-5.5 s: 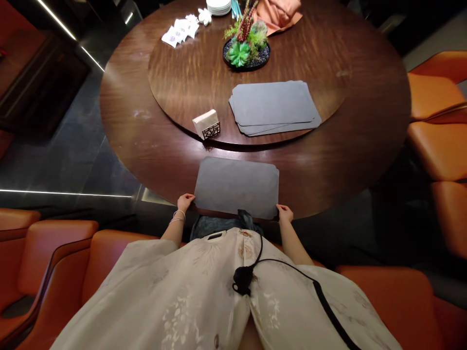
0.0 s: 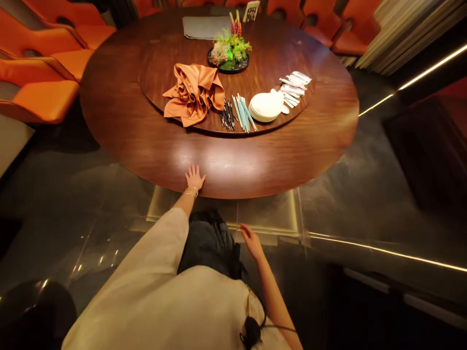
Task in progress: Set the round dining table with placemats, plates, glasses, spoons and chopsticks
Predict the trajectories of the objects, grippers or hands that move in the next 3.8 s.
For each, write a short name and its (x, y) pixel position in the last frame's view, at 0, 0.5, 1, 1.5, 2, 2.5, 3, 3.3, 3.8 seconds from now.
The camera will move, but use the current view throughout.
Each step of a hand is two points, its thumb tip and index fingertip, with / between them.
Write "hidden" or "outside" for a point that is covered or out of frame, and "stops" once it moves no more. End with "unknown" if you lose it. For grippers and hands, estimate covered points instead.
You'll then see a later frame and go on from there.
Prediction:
left hand: (206, 174)/(198, 165) (252, 204)/(254, 190) (241, 251)/(242, 255) (171, 186)/(172, 177) (170, 187)/(169, 178) (186, 190)/(179, 183) (186, 201)/(183, 191) (185, 185)/(184, 177) (216, 140)/(212, 130)

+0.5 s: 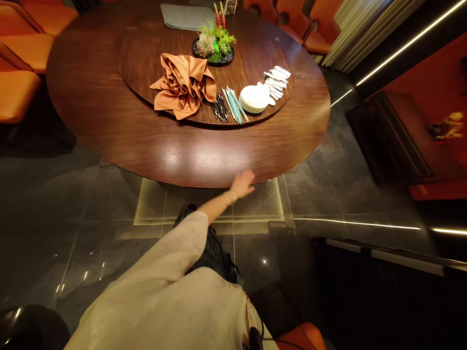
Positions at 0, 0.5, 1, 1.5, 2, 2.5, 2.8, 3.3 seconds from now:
round wooden lazy Susan: (207, 64) (207, 64) (207, 64) (207, 64) (207, 64) (207, 64) (207, 64) (211, 76)
left hand: (250, 191)/(251, 178) (245, 235)/(246, 238) (168, 183)/(168, 173) (167, 184)/(165, 174) (184, 184)/(176, 178) (186, 196)/(181, 186) (183, 180)/(180, 173) (209, 134)/(204, 124)

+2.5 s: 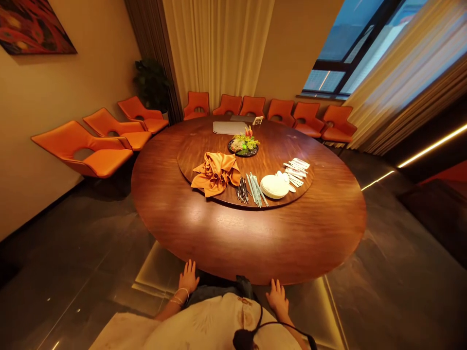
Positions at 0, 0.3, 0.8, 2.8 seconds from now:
left hand: (196, 280)/(194, 264) (198, 258)/(197, 248) (231, 212)/(228, 202) unknown
right hand: (270, 298)/(270, 284) (259, 284)/(259, 271) (265, 291)/(260, 271) unknown

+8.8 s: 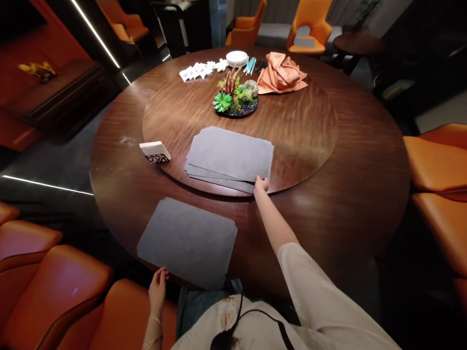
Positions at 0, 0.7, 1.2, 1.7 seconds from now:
gray placemat: (231, 154) (230, 152) (232, 152) (284, 194)
gray placemat: hidden hidden (230, 157) (284, 198)
gray placemat: hidden hidden (230, 159) (284, 201)
left hand: (166, 270)/(166, 269) (174, 261)/(175, 259) (171, 262)/(174, 261) (236, 209)/(242, 210)
right hand: (257, 175)/(259, 175) (261, 169)/(264, 170) (260, 166)/(263, 164) (336, 208)/(336, 208)

